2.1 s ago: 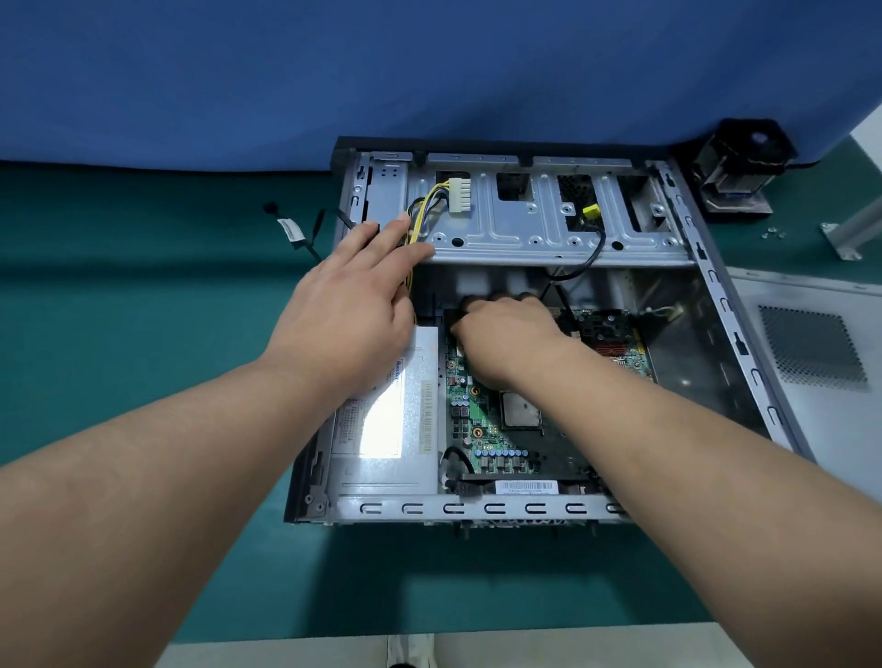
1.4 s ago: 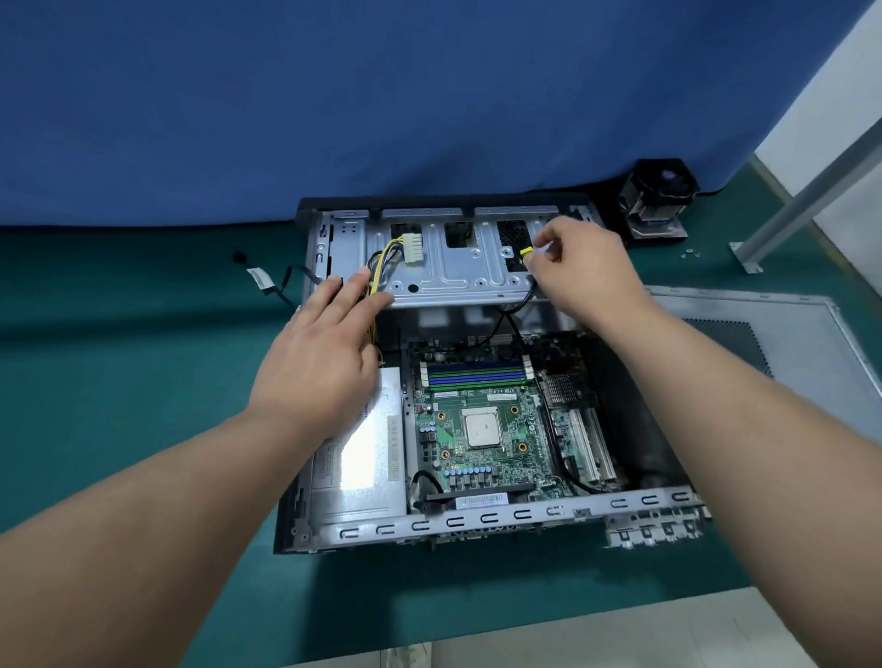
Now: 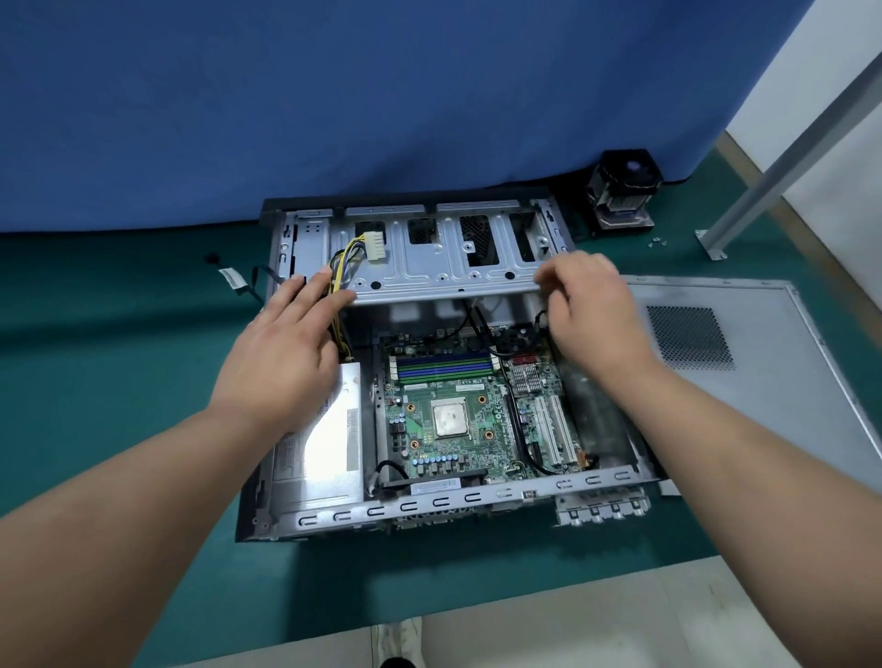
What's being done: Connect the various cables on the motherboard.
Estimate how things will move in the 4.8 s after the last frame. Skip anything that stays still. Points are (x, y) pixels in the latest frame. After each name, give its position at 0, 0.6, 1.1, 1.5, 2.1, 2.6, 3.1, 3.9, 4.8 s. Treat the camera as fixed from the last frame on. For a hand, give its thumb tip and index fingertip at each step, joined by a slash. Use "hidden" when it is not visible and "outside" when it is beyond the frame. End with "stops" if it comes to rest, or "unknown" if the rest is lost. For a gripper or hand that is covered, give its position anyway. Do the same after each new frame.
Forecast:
black cable with yellow plug: (540, 315) (534, 327) (529, 336) (523, 370) (522, 358) (541, 338) (548, 350) stops
left hand: (320, 338)/(347, 289) (512, 363)/(516, 326) (527, 339)/(527, 331) (519, 368)/(532, 357) (526, 369)/(516, 363) (544, 345)/(539, 337) (553, 349)/(545, 345) stops
right hand: (564, 292)/(541, 278) (569, 283)/(560, 239) (556, 272)/(561, 244) (473, 236)/(462, 197) (473, 233)/(461, 193) stops

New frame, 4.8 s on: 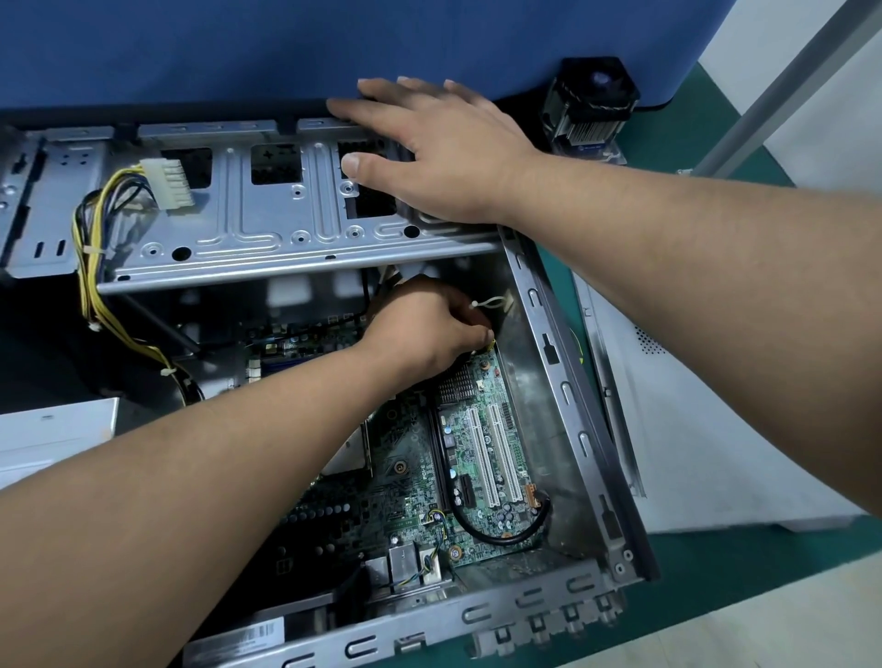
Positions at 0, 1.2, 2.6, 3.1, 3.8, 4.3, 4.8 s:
black cable with yellow plug: (491, 340) (489, 339) (463, 347) stops
left hand: (492, 332)/(483, 334) (490, 331)/(472, 333) (325, 315)/(353, 295) (219, 322)/(263, 249) (133, 259)/(131, 221) (98, 306)/(128, 228) outside
right hand: (352, 153)/(338, 97) (351, 153)/(340, 97) (352, 157)/(337, 100) (379, 146)/(371, 118) (436, 212)/(427, 193) (429, 207)/(431, 196) (437, 208)/(436, 190)

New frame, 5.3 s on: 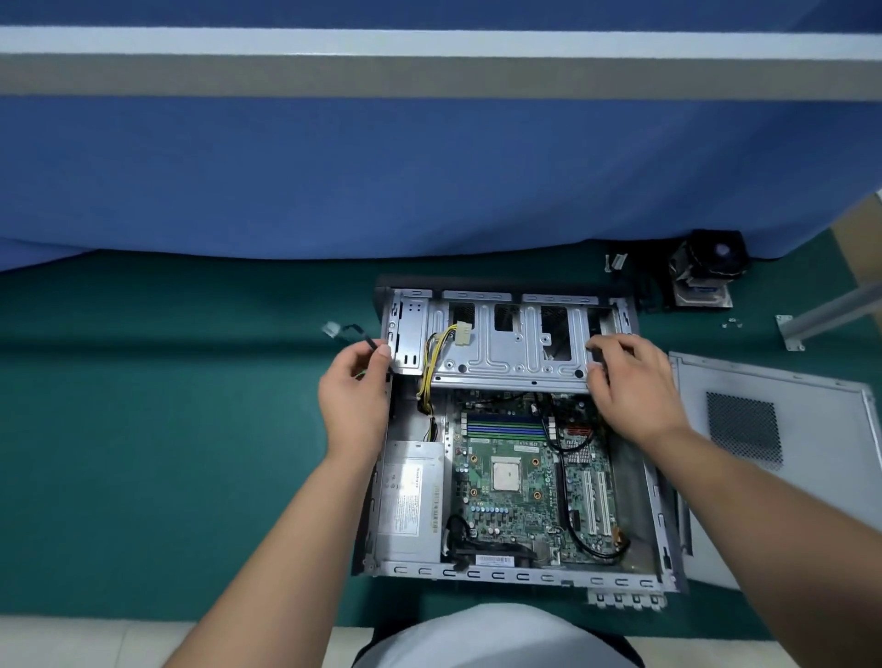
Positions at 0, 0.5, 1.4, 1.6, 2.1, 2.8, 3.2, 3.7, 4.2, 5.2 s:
black cable with white label: (332, 329) (350, 358) (378, 340) (360, 352) (357, 337) (386, 318) (518, 248) (585, 318) stops
yellow and black power cable with white connector: (462, 333) (462, 333) (437, 348) (452, 355) (451, 386) (434, 405) (408, 398) (430, 366) (467, 346) (467, 346)
left hand: (382, 351)/(387, 350) (381, 384)/(388, 375) (410, 383)/(418, 364) (405, 371)/(413, 375) (421, 416)/(443, 379) (421, 411)/(432, 380) (395, 397)/(415, 379) (429, 369)/(427, 375) (430, 358)/(437, 328) (435, 387)/(433, 343)
right hand: (596, 364)/(593, 346) (578, 363)/(576, 347) (439, 367)/(421, 330) (443, 368)/(447, 350) (426, 397)/(429, 383) (449, 323)/(442, 329) (533, 293)/(521, 302) (601, 352)/(584, 356) (601, 362)/(587, 363) (614, 361)/(593, 354)

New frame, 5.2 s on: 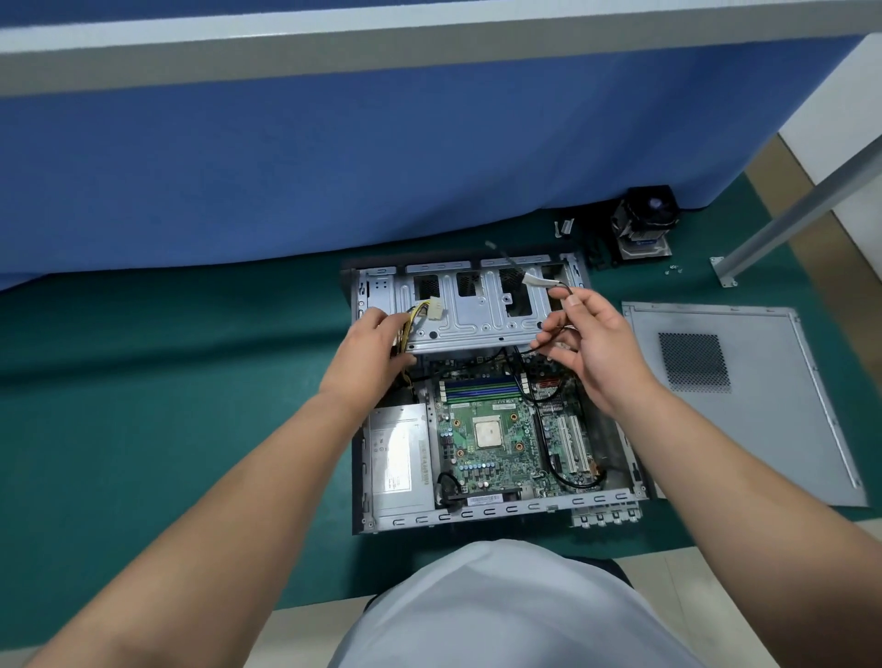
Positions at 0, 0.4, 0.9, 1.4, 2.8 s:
black cable with white label: (539, 280) (516, 313) (499, 312) (510, 315) (487, 353)
left hand: (409, 355)/(402, 314) (500, 287)/(497, 286) (494, 309)/(497, 304) (504, 319)/(495, 317) (516, 375)/(519, 369)
right hand: (566, 302)/(548, 300) (547, 337)/(528, 337) (543, 308)/(530, 305) (530, 308)/(523, 300) (549, 315)/(545, 298)

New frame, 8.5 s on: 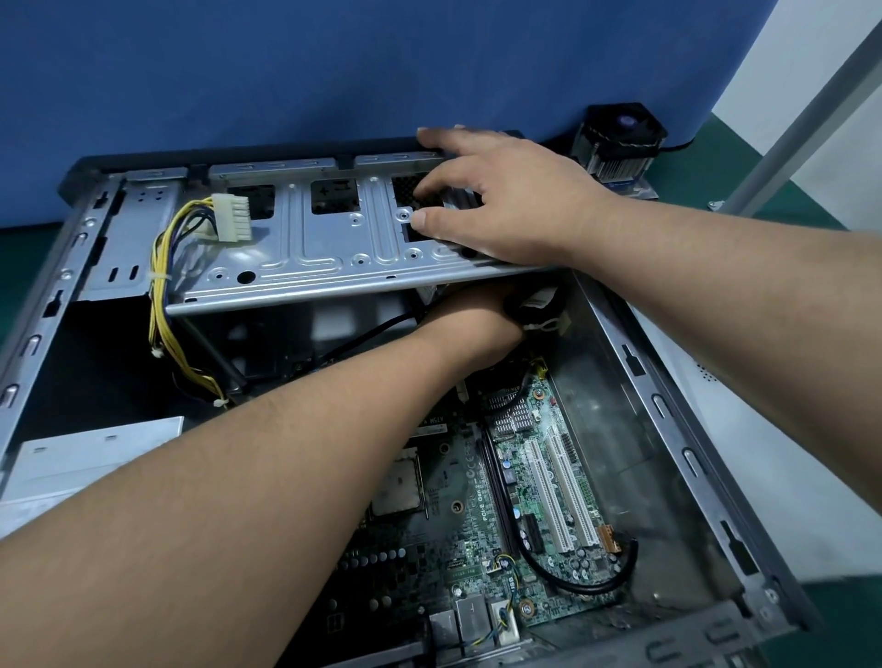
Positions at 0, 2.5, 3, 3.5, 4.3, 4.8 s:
black cable with white label: (539, 298) (525, 301) (520, 297) (513, 294) (468, 302) (463, 299)
left hand: (530, 307)/(530, 260) (536, 306)/(508, 257) unknown

